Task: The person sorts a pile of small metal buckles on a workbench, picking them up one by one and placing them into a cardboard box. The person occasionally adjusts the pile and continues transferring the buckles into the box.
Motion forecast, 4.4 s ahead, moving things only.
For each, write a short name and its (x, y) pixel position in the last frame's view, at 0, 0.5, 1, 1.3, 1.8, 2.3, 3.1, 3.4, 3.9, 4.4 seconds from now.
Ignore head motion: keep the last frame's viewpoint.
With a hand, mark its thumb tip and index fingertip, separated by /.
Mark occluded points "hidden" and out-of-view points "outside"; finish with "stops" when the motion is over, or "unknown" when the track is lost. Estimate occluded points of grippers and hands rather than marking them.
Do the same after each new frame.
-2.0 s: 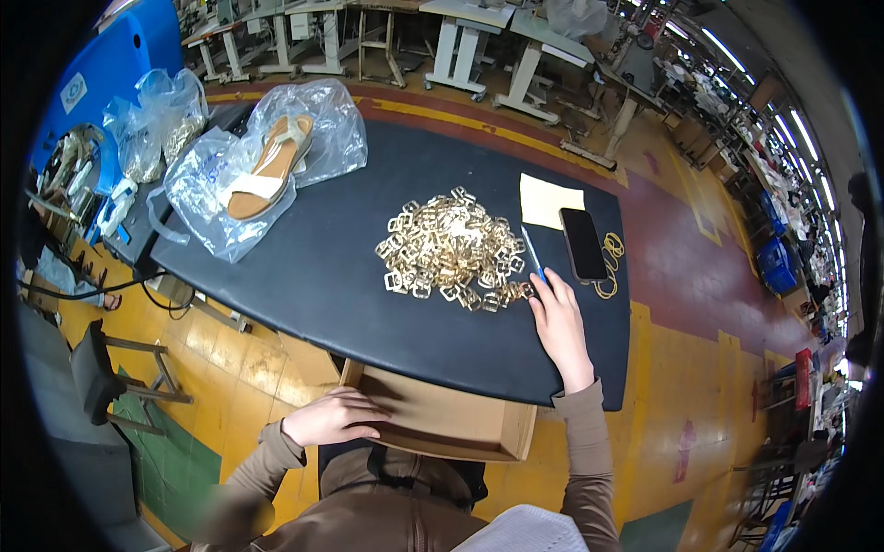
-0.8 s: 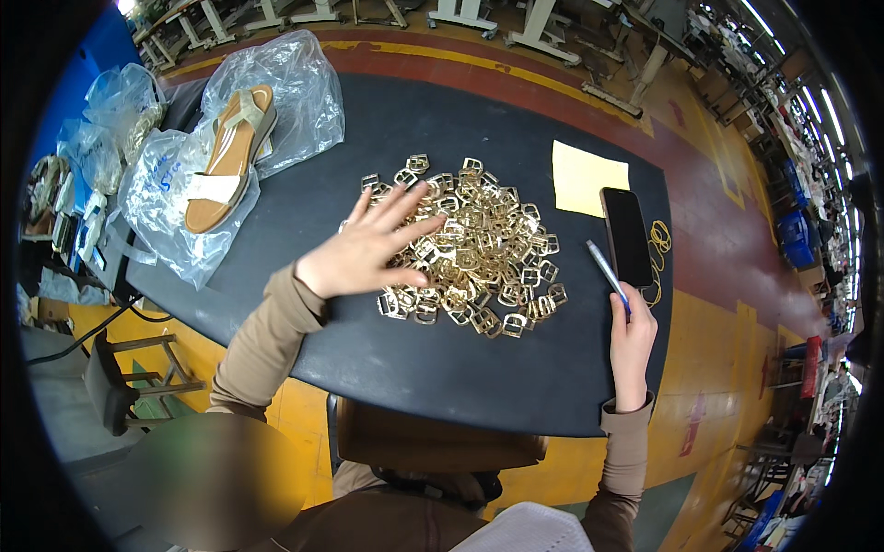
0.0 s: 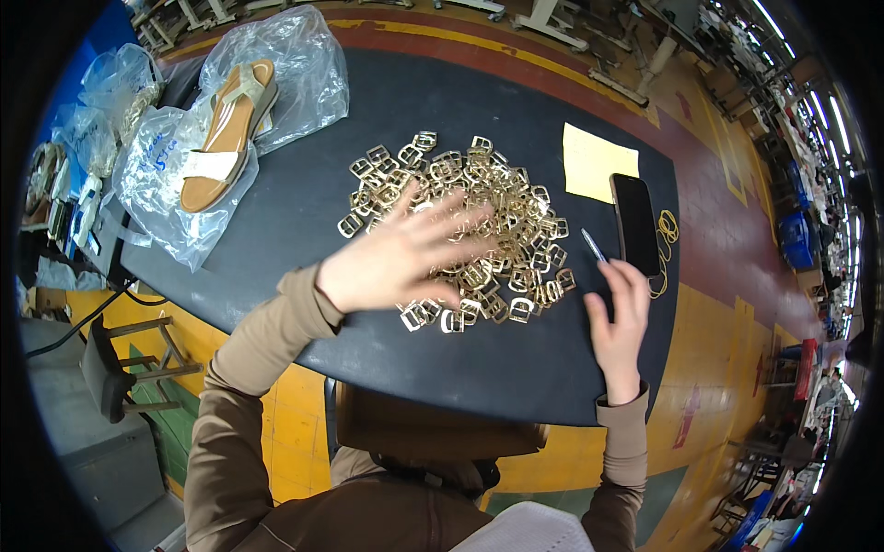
blue and clear ballpoint pen: (597, 251) (609, 271) stops
pile of gold metal buckles: (463, 232) (463, 220) (468, 216) (469, 217) (463, 220) (461, 219) (449, 215) (443, 223) (440, 221) (429, 210)
left hand: (455, 301)/(485, 247) (469, 297)/(494, 266) (471, 286)/(497, 263) (469, 264)/(495, 231) (483, 290)/(501, 219) (458, 287)/(477, 219) (430, 253)/(449, 187) (451, 334)/(482, 276) (449, 366)/(475, 341) (447, 370)/(459, 337)
right hand: (586, 293)/(602, 263) (552, 308)/(545, 269) (557, 300)/(549, 266) (548, 314)/(540, 274) (500, 264)/(507, 207) (461, 273)/(458, 217) (450, 307)/(440, 256) (469, 368)/(457, 322) (510, 355)/(516, 334) (507, 344)/(508, 323)

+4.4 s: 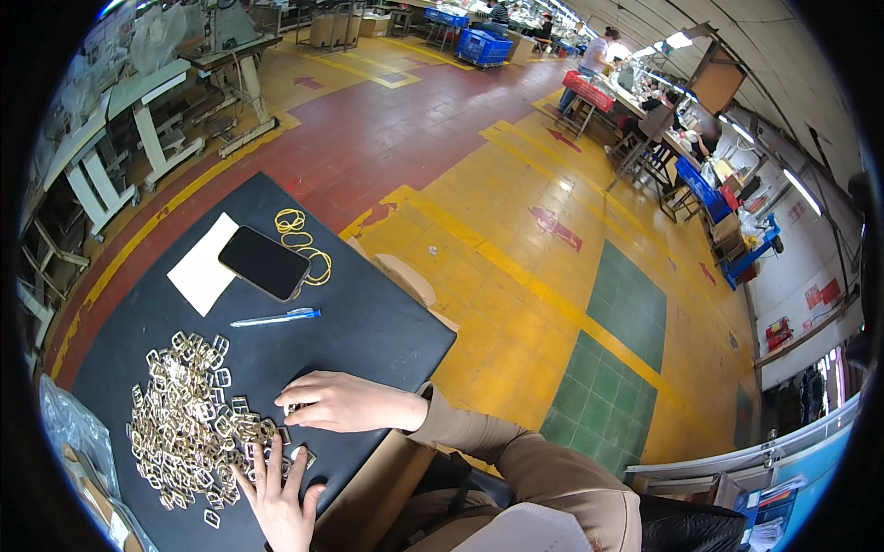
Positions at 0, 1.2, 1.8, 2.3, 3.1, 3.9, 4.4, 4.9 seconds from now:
gold metal buckle: hidden (330, 418) (337, 524) (337, 524) (337, 524) (337, 524) hidden hidden
gold metal buckle: hidden (289, 477) (289, 477) (293, 485) (299, 496) (327, 515) hidden hidden
left hand: (315, 482)/(294, 458) (291, 495)/(278, 473) (278, 490)/(271, 473) (290, 500)/(275, 480) (309, 497)/(271, 475) (285, 509)/(272, 476) (270, 514)/(252, 492) (302, 485)/(273, 460)
right hand: (307, 430)/(289, 421) (353, 414)/(319, 398) (329, 477)/(300, 471) (336, 485)/(309, 484) (338, 467)/(310, 470) (354, 508)/(330, 510) (314, 505)/(285, 500) (372, 528)/(345, 534)

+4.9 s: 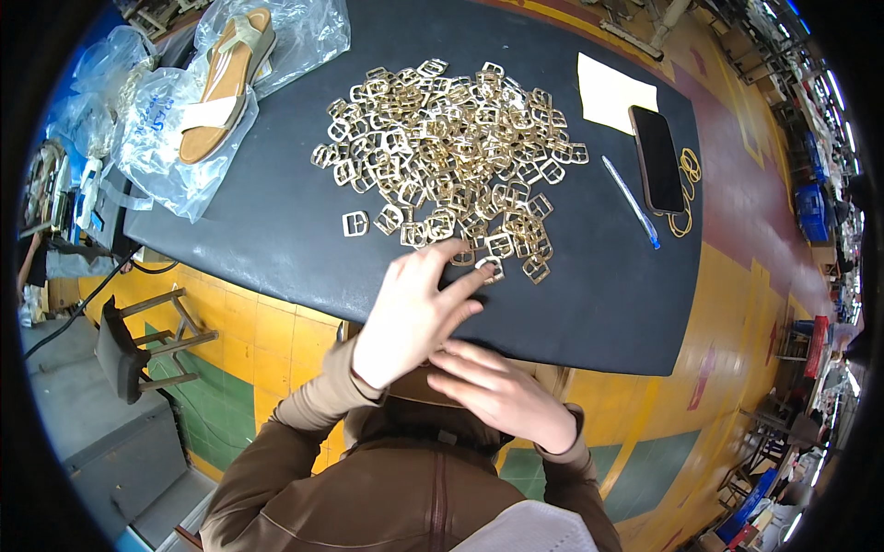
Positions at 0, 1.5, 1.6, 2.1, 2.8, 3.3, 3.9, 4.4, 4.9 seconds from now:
left hand: (471, 307)/(489, 267) (389, 282)/(415, 242) (388, 284)/(418, 250) (373, 261)/(382, 212) (337, 261)/(346, 225) (485, 291)/(513, 254) (501, 293)/(527, 252) (481, 315)/(504, 286) (476, 295)/(492, 268)
right hand: (455, 396)/(433, 374) (446, 326)/(424, 295) (448, 355)/(416, 334) (408, 330)/(386, 307) (394, 321)/(376, 295) (522, 289)/(520, 256) (507, 337)/(506, 304) (492, 381)/(484, 359) (518, 292)/(526, 258)

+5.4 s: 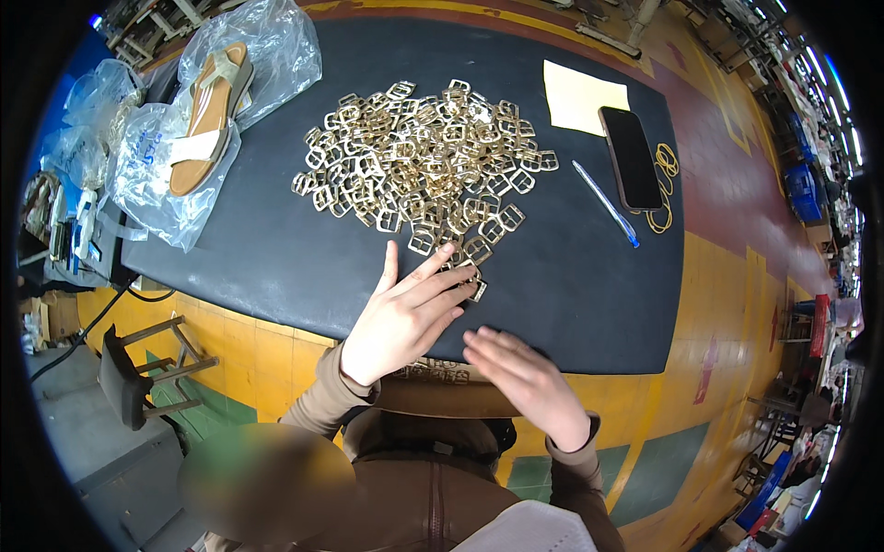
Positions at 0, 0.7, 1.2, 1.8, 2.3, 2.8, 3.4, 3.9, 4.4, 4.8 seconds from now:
left hand: (453, 312)/(469, 291) (438, 289)/(455, 254) (397, 317)/(426, 309) (435, 302)/(448, 277) (422, 252)/(429, 210) (414, 317)/(426, 299) (410, 270)/(440, 236) (378, 276)/(400, 242) (375, 301)/(411, 278) (384, 263)/(397, 221)
right hand: (490, 377)/(469, 347) (463, 388)/(444, 366) (440, 321)/(436, 282) (441, 382)/(424, 358) (414, 380)/(400, 348) (446, 307)/(438, 273) (426, 374)/(408, 344) (418, 289)/(413, 255) (438, 374)/(421, 343) (415, 358)/(397, 334)

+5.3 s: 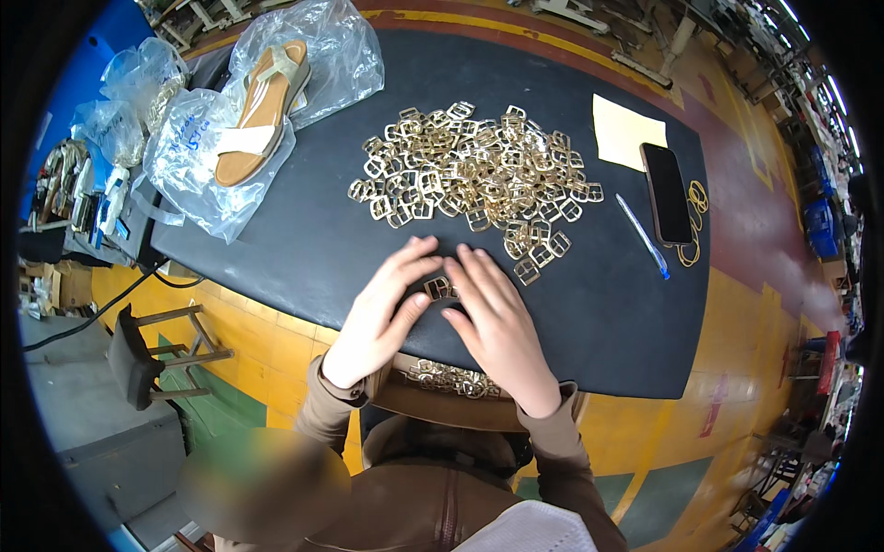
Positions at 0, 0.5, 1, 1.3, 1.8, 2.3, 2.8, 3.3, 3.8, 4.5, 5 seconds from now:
gold metal buckle: hidden hidden (524, 276) (524, 276) (524, 276) (484, 367) hidden hidden hidden hidden hidden
gold metal buckle: hidden hidden (487, 282) (486, 284) (474, 295) (467, 305) (451, 332) hidden hidden hidden hidden
gold metal buckle: hidden hidden (516, 240) (516, 240) (516, 240) (516, 240) (516, 240) (518, 263) hidden hidden hidden
gold metal buckle: hidden hidden hidden hidden hidden hidden hidden hidden hidden (477, 275) (469, 298)
left hand: (422, 298)/(439, 264) (512, 290)/(530, 255) (469, 302)/(479, 280) (471, 306)/(485, 276) (471, 309)/(475, 289) (466, 325)/(474, 283) (454, 305)/(449, 235) (496, 280)/(501, 270) (491, 220)/(499, 183) (484, 329)/(505, 283) (460, 301)/(472, 265)
right hand: (451, 318)/(449, 278) (482, 404)/(469, 383) (552, 298)/(559, 281) (552, 317)/(547, 287) (504, 374)/(488, 344) (498, 396)/(487, 367) (456, 366)/(446, 335) (523, 277)/(521, 239) (479, 351)/(471, 314) (537, 305)/(535, 271) (526, 328)/(520, 291)

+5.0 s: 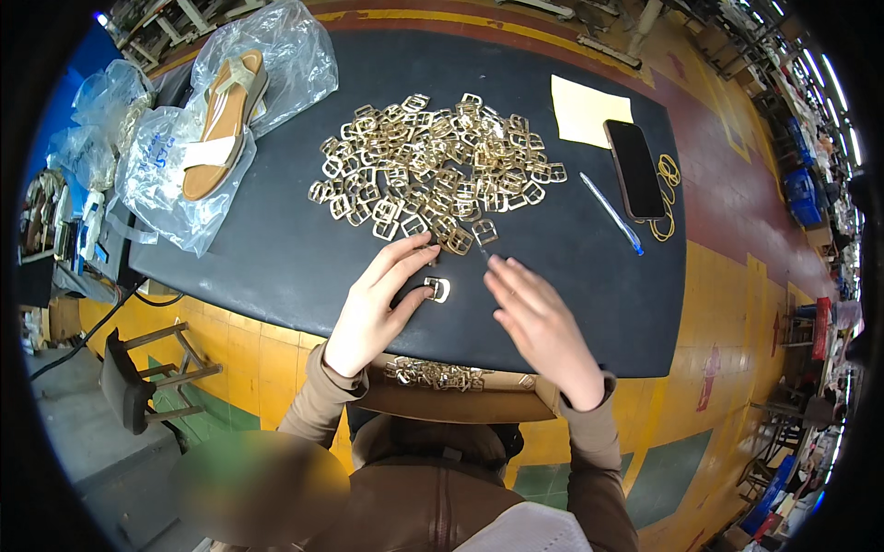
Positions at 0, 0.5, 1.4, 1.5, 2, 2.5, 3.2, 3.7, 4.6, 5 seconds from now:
gold metal buckle: (485, 232) (485, 232) (485, 232) (485, 232) (485, 232) (435, 337) hidden hidden hidden hidden
gold metal buckle: hidden hidden (452, 236) (452, 236) (458, 270) hidden hidden hidden hidden hidden
left hand: (428, 294)/(436, 257) (424, 300)/(436, 257) (424, 300)/(441, 275) (414, 285)/(431, 258) (438, 306)/(455, 274) (414, 278)/(419, 237) (399, 269)/(404, 224) (385, 300)/(394, 279) (434, 337)/(446, 310) (391, 269)/(388, 230)
right hand: (499, 316)/(488, 279) (448, 334)/(440, 293) (460, 311)/(451, 278) (450, 330)/(437, 299) (459, 348)/(447, 312) (437, 373)/(428, 341) (430, 370)/(413, 339) (403, 306)/(401, 263) (449, 299)/(443, 257) (443, 399)/(423, 379)

